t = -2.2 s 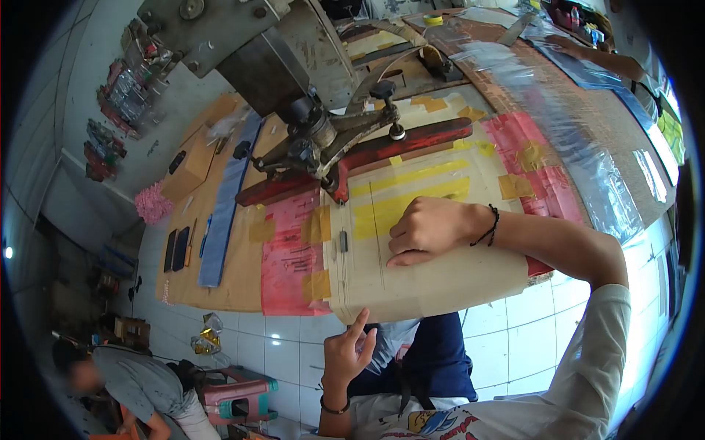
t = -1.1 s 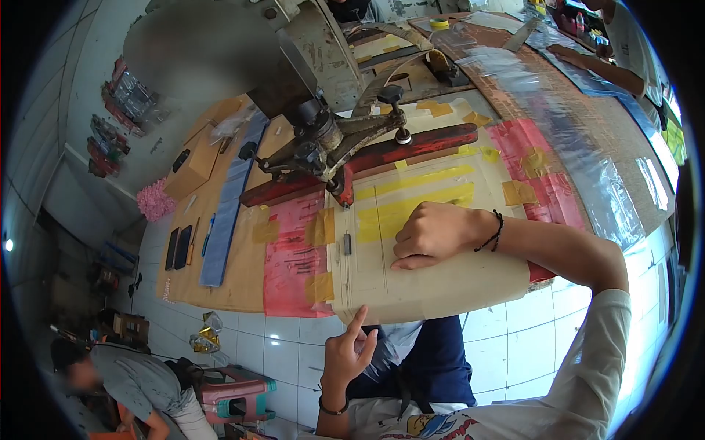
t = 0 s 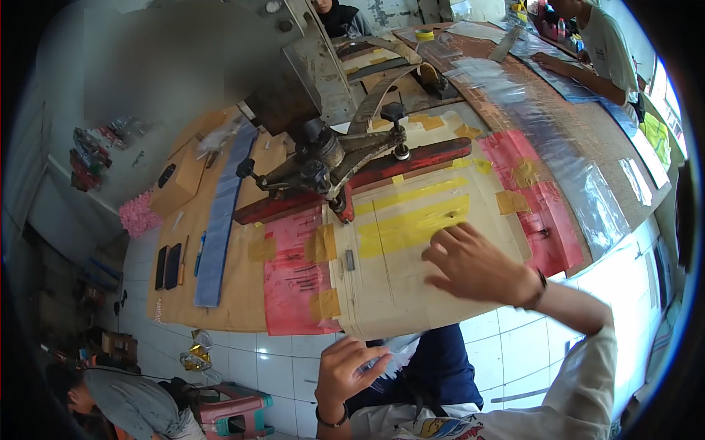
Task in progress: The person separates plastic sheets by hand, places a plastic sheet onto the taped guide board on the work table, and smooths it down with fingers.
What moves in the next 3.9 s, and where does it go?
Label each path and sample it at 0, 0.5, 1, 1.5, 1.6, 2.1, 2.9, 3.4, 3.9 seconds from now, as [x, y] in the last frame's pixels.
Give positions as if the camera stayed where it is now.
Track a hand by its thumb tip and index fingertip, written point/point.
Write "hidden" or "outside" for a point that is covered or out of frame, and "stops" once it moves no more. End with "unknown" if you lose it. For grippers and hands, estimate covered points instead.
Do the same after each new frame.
left hand: [387, 350]/[387, 341] [380, 330]/[358, 300] [379, 329]/[360, 303] [380, 330]/[360, 299] [381, 331]/[359, 298] [385, 329]/[363, 296] [380, 335]/[361, 301] [376, 330]/[373, 308] [382, 341]/[378, 313]
right hand: [427, 282]/[429, 261] [451, 301]/[459, 276] [466, 279]/[470, 281] [467, 278]/[470, 277] [466, 278]/[468, 277] [441, 265]/[445, 258] [392, 276]/[390, 249] [389, 253]/[396, 226] [390, 218]/[391, 214]

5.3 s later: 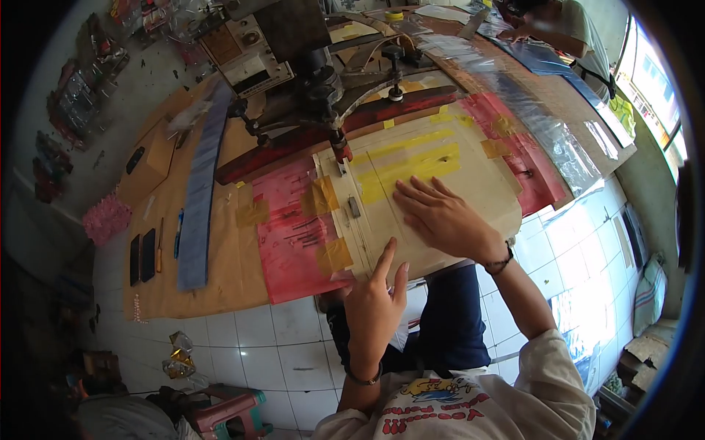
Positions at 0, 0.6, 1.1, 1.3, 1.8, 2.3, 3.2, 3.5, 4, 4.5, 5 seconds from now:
left hand: [407, 266]/[391, 238] [404, 256]/[381, 232] [399, 264]/[379, 233] [399, 268]/[378, 239] [405, 280]/[387, 250] [406, 280]/[386, 250] [408, 280]/[385, 249] [407, 282]/[385, 250] [411, 280]/[388, 249] [409, 279]/[388, 247] [400, 283]/[384, 255]
right hand: [410, 220]/[401, 194] [416, 213]/[403, 191] [414, 209]/[406, 198] [414, 208]/[407, 197] [417, 207]/[410, 198] [415, 213]/[408, 201] [412, 211]/[403, 195] [412, 212]/[403, 195] [413, 214]/[405, 195] [388, 183]/[382, 152] [393, 179]/[381, 154]

